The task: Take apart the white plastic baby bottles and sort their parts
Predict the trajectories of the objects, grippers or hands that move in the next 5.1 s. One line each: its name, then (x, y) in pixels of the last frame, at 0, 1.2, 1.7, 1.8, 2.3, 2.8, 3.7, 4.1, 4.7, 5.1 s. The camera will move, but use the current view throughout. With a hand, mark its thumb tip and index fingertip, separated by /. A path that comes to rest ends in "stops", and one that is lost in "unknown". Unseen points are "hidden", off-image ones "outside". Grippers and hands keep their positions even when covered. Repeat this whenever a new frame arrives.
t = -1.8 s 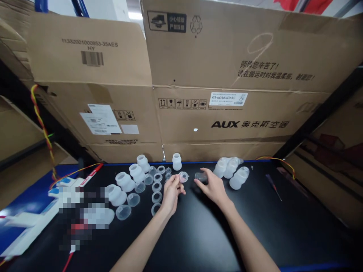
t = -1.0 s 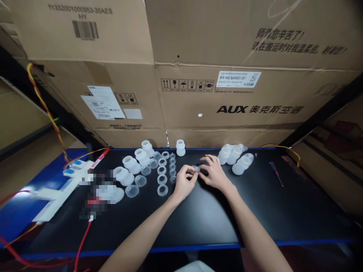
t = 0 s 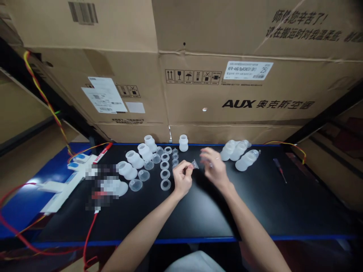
clear dome cap: hidden (200, 164) (200, 164) (200, 164) (194, 157) (192, 149) stops
translucent screw ring: (209, 164) (209, 159) (205, 157) (205, 158) hidden hidden (198, 150) stops
clear silicone nipple: (195, 164) (197, 153) (209, 167) (211, 169) hidden hidden (205, 160) (202, 158) (204, 153) (204, 151)
left hand: (192, 165)/(193, 172) (196, 153)/(195, 152) (206, 169)/(208, 165) (208, 172)/(211, 169) (204, 169)/(208, 166) (208, 171)/(213, 169) (205, 167)/(208, 164) (200, 165)/(204, 166) (205, 173)/(210, 173) (207, 174)/(211, 175)
right hand: (210, 158)/(205, 154) (207, 155)/(207, 152) (206, 165)/(203, 157) (204, 168)/(202, 159) (194, 162)/(194, 151) (190, 152)/(192, 143) (205, 155)/(202, 144) (209, 166)/(202, 158) (206, 156)/(205, 157) (208, 150)/(208, 152)

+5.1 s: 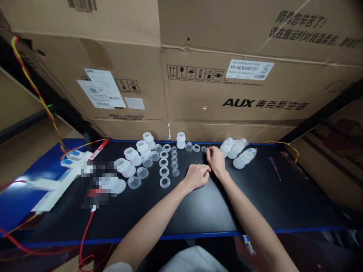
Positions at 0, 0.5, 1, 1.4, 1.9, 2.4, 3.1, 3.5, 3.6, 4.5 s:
white baby bottle: (226, 147) (226, 147) (209, 155) (206, 162) (208, 162) (197, 183) (194, 178) (194, 179) (194, 176) (191, 174)
clear dome cap: hidden hidden (220, 148) (221, 153) (221, 150) (238, 143) (200, 156) (198, 152) stops
clear silicone nipple: hidden hidden hidden hidden hidden (208, 170) (201, 163) (200, 165) (199, 163) (203, 167)
translucent screw ring: hidden hidden hidden hidden hidden (204, 174) (199, 168) (198, 170) (198, 167) (197, 170)
left hand: (206, 172)/(210, 173) (206, 173)/(210, 174) (210, 168)/(204, 151) (214, 168)/(207, 163) (217, 166)/(212, 162) (209, 186)/(205, 179) (200, 174)/(199, 172) (199, 173)/(199, 172) (200, 173)/(199, 173) (198, 177)/(195, 163)
right hand: (207, 148)/(207, 150) (217, 144)/(219, 140) (213, 152)/(214, 145) (211, 155)/(211, 148) (215, 149)/(214, 144) (235, 144)/(233, 138) (196, 160)/(198, 156) (195, 165)/(195, 166) (195, 165)/(192, 162) (199, 166)/(201, 171)

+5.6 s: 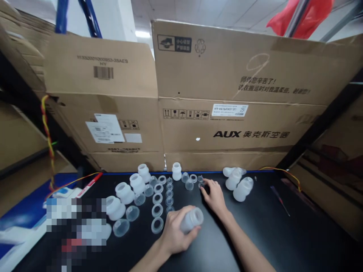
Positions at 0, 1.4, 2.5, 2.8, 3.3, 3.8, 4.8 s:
white baby bottle: (191, 221) (188, 212) (187, 221) (186, 214) (185, 218) (180, 194) (176, 180)
translucent screw ring: (197, 216) (195, 205) (194, 203) (192, 198) (198, 190) (196, 194) (195, 184)
left hand: (196, 227)/(196, 211) (194, 214)/(192, 202) (183, 204)/(198, 219) (186, 207)/(192, 206) (183, 204)/(195, 209) (184, 197)/(179, 185) (178, 183)/(169, 173)
right hand: (203, 188)/(202, 181) (193, 208)/(193, 198) (196, 207)/(195, 186) (193, 202)/(192, 188) (203, 193)/(198, 181) (195, 197)/(195, 189) (197, 189)/(194, 182)

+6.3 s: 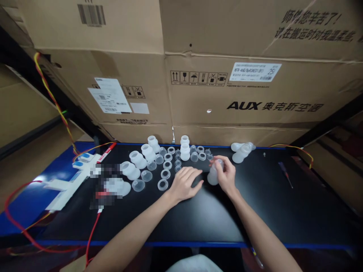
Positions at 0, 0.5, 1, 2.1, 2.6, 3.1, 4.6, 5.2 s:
white baby bottle: (214, 173) (207, 182) (203, 183) (203, 182) (202, 177) (204, 180) (196, 180) (197, 183)
clear dome cap: (218, 164) (215, 170) (213, 163) (199, 166) stops
translucent screw ring: hidden (213, 174) (210, 173) (213, 174) (211, 169) (215, 173) (208, 170) (211, 161)
left hand: (202, 181)/(202, 173) (211, 193)/(209, 189) (208, 192)/(206, 182) (207, 187)/(208, 180) (205, 178)/(206, 177) (207, 186)/(205, 176) (192, 170)/(204, 186) (192, 183)/(203, 191)
right hand: (215, 161)/(214, 159) (221, 154)/(221, 160) (211, 164)/(210, 161) (212, 163)/(220, 175) (218, 157)/(223, 171) (212, 164)/(214, 163) (213, 171)/(205, 163) (212, 169)/(212, 155)

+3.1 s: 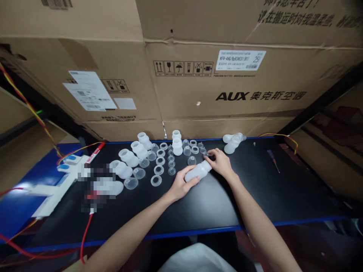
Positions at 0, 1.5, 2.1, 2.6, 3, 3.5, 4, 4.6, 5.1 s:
white baby bottle: (197, 173) (188, 173) (188, 176) (173, 159) (178, 156) stops
translucent screw ring: (206, 165) (199, 162) (201, 154) (199, 158) stops
white baby bottle: (233, 144) (233, 144) (233, 144) (233, 144) (233, 144) (231, 145) (222, 147) (233, 143) (214, 152)
clear dome cap: (239, 138) (239, 138) (239, 138) (239, 138) (239, 138) (227, 140) (216, 142) (185, 167) (190, 168)
translucent screw ring: hidden hidden hidden hidden hidden hidden hidden (228, 139) (214, 147)
left hand: (199, 177)/(198, 168) (185, 164)/(197, 178) (183, 177)/(195, 183) (176, 163)/(173, 156) (180, 164)/(176, 153) (180, 160)/(172, 150) (182, 163)/(176, 153) (187, 172)/(185, 162) (190, 173)/(188, 159)
right hand: (205, 157)/(207, 155) (204, 163)/(196, 155) (203, 161)/(202, 147) (201, 161)/(199, 160) (191, 167)/(189, 157) (216, 147)/(228, 135) (217, 149)/(221, 140) (226, 145)/(229, 138) (209, 152)/(215, 141)

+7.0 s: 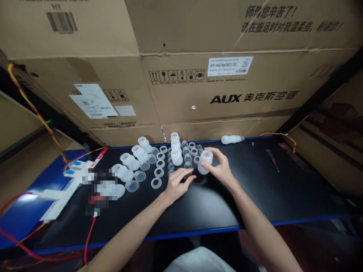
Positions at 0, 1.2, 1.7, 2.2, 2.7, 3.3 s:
white baby bottle: (205, 162) (188, 180) (192, 183) (190, 181) (177, 166) (178, 164)
translucent screw ring: (207, 156) (194, 166) (198, 170) (218, 149) (215, 149) (202, 154)
left hand: (193, 177)/(192, 170) (189, 183)/(194, 177) (190, 190)/(196, 181) (189, 189)/(193, 176) (179, 171)/(174, 163) (183, 172)/(172, 154)
right hand: (203, 162)/(206, 151) (200, 169)/(194, 159) (204, 164)/(195, 158) (221, 146)/(214, 143) (219, 144)/(214, 146) (206, 155)/(205, 153)

